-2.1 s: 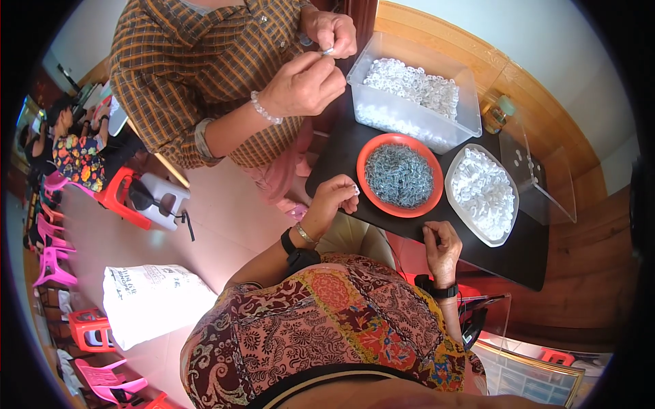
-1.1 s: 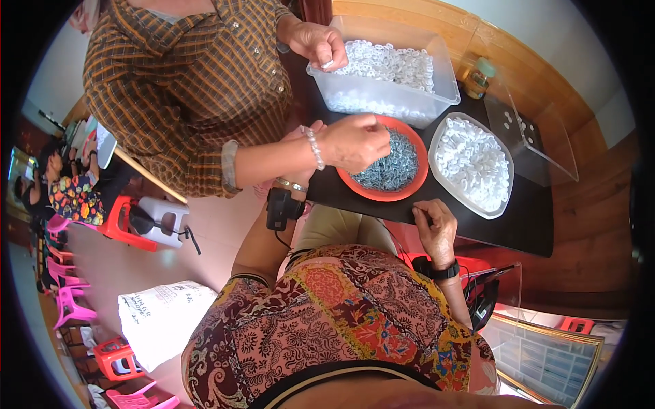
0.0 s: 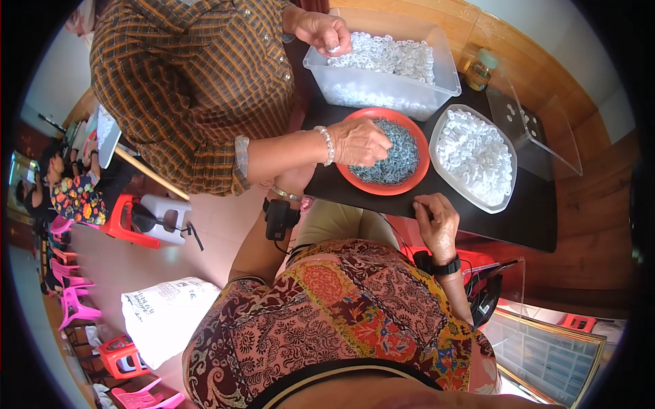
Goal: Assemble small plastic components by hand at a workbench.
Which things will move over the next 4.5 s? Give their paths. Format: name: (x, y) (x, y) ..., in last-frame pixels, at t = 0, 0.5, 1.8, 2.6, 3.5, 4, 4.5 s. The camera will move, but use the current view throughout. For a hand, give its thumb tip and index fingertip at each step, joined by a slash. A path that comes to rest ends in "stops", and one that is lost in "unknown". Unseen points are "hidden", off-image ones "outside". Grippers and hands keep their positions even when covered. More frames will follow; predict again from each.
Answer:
left hand: (288, 137)/(304, 133) (274, 180)/(294, 173) unknown
right hand: (420, 204)/(421, 202) (421, 201)/(422, 196) (403, 153)/(403, 148) (400, 158)/(399, 153) (388, 162)/(387, 160) (388, 160)/(391, 162) (389, 166)/(391, 164)

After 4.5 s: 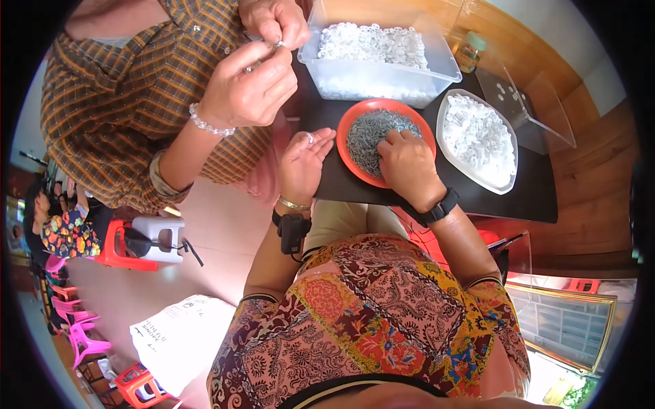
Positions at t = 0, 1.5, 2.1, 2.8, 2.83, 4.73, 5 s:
small white plastic clip: (309, 138) (373, 108) (379, 100) (323, 128) (320, 131) (308, 151) (307, 151)
small steel nail: hidden (385, 109) (384, 102) (401, 148) (403, 150) (406, 191) (405, 191)
left hand: (305, 139)/(311, 138) (366, 105)/(373, 112) (377, 97)/(380, 105) (318, 128)/(323, 133) (315, 131)/(319, 135) (302, 150)/(306, 155) (302, 151)/(306, 156)
right hand: (386, 156)/(388, 154) (396, 96)/(387, 102) (388, 97)/(381, 100) (406, 137)/(401, 146) (407, 142)/(402, 150) (408, 197)/(409, 197) (408, 197)/(409, 197)

